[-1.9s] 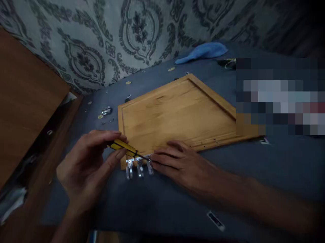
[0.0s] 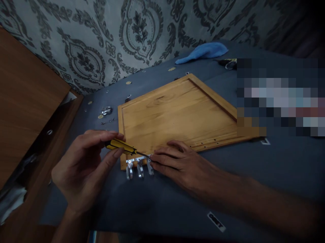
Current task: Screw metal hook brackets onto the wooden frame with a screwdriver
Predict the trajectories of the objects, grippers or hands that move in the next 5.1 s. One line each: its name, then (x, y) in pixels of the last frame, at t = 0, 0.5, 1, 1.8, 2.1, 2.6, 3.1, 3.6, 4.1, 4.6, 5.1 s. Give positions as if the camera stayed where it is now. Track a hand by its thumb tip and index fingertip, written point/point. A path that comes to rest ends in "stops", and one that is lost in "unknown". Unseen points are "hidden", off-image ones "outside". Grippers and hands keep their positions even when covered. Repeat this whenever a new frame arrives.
yellow and black screwdriver: (125, 147) (127, 149) (128, 150) (112, 150) (108, 152) (116, 152) (126, 152) (119, 151) (121, 152) (94, 148) (87, 149)
left hand: (122, 147)/(115, 134) (123, 149)/(118, 137) (129, 151)/(121, 138) (118, 147)/(115, 139) (116, 150)/(113, 140) (121, 152)/(120, 143) (129, 152)/(129, 145) (119, 146)/(116, 140) (125, 152)/(123, 143) (98, 139)/(91, 129) (89, 139)/(84, 132)
right hand: (161, 172)/(147, 168) (160, 173)/(148, 167) (161, 173)/(148, 167) (162, 169)/(149, 167) (162, 171)/(148, 167) (162, 169)/(148, 167) (163, 170)/(147, 168) (160, 171)/(148, 167) (162, 170)/(149, 167) (166, 167)/(149, 166) (139, 190)/(128, 178)

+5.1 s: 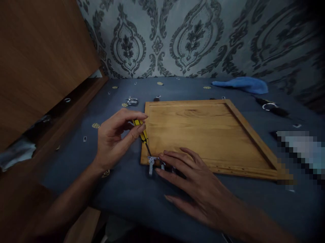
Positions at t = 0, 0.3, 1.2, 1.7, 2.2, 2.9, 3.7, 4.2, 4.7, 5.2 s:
yellow and black screwdriver: (143, 136) (141, 139) (188, 140) (186, 142) (173, 140) (161, 141) (153, 141) (154, 142) (164, 138) (163, 142)
left hand: (146, 126)/(149, 118) (144, 131)/(148, 121) (154, 184)/(154, 155) (152, 176)/(152, 158) stops
right hand: (166, 190)/(156, 174) (168, 168)/(156, 158) (187, 140)/(181, 133) (182, 143)/(180, 138) (165, 141)/(169, 142) (151, 145)/(161, 147) (144, 148)/(156, 154) (144, 149)/(161, 156) (154, 143)/(159, 149) (155, 146)/(163, 155)

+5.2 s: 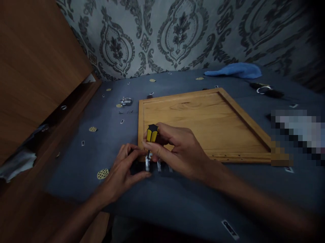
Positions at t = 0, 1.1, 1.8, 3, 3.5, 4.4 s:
yellow and black screwdriver: (151, 136) (147, 141) (146, 142) (150, 136) (148, 139) (147, 138)
right hand: (143, 142)/(152, 149) (139, 148)/(155, 155) (140, 148)/(156, 157) (144, 142)/(150, 148) (141, 144)/(152, 152) (141, 145)/(151, 152)

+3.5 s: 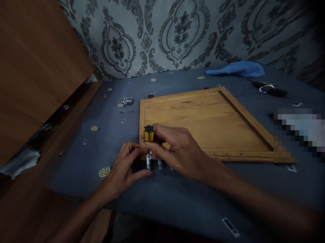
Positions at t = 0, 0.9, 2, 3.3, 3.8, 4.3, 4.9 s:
yellow and black screwdriver: (149, 136) (148, 136) (174, 131) (170, 136) (165, 134) stops
left hand: (152, 171)/(149, 151) (152, 171)/(150, 152) (163, 179)/(155, 150) (165, 171)/(161, 155) (165, 172)/(159, 156) (166, 173)/(160, 156) (165, 173)/(161, 153)
right hand: (143, 142)/(153, 149) (142, 142)/(152, 150) (163, 135)/(164, 140) (155, 141)/(163, 147) (156, 141)/(161, 143) (158, 143)/(167, 149) (155, 141)/(167, 150)

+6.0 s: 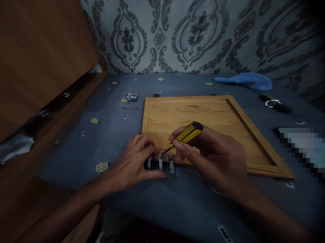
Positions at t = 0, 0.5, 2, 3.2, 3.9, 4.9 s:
yellow and black screwdriver: (184, 136) (180, 139) (177, 140) (193, 135) (184, 141) (182, 143)
right hand: (172, 140)/(176, 148) (170, 143)/(173, 149) (164, 144)/(175, 154) (173, 139)/(185, 151) (172, 143)/(177, 148) (169, 147)/(190, 160)

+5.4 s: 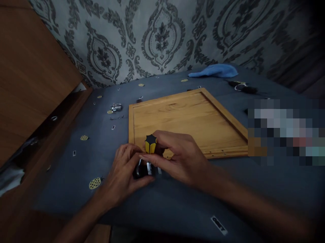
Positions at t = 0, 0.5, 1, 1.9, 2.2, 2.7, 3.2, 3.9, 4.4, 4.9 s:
yellow and black screwdriver: (150, 146) (149, 147) (157, 139) (173, 134) (172, 135) (170, 137) (166, 141) (166, 142) (170, 137) (167, 140)
left hand: (151, 174)/(149, 158) (153, 174)/(148, 159) (152, 174)/(150, 156) (164, 178)/(157, 156) stops
right hand: (141, 152)/(155, 159) (139, 153)/(157, 159) (147, 145)/(154, 149) (162, 138)/(166, 144) (161, 139)/(166, 146) (159, 142)/(163, 147) (154, 147)/(158, 150) (152, 146)/(163, 153) (157, 143)/(163, 147) (154, 145)/(161, 149)

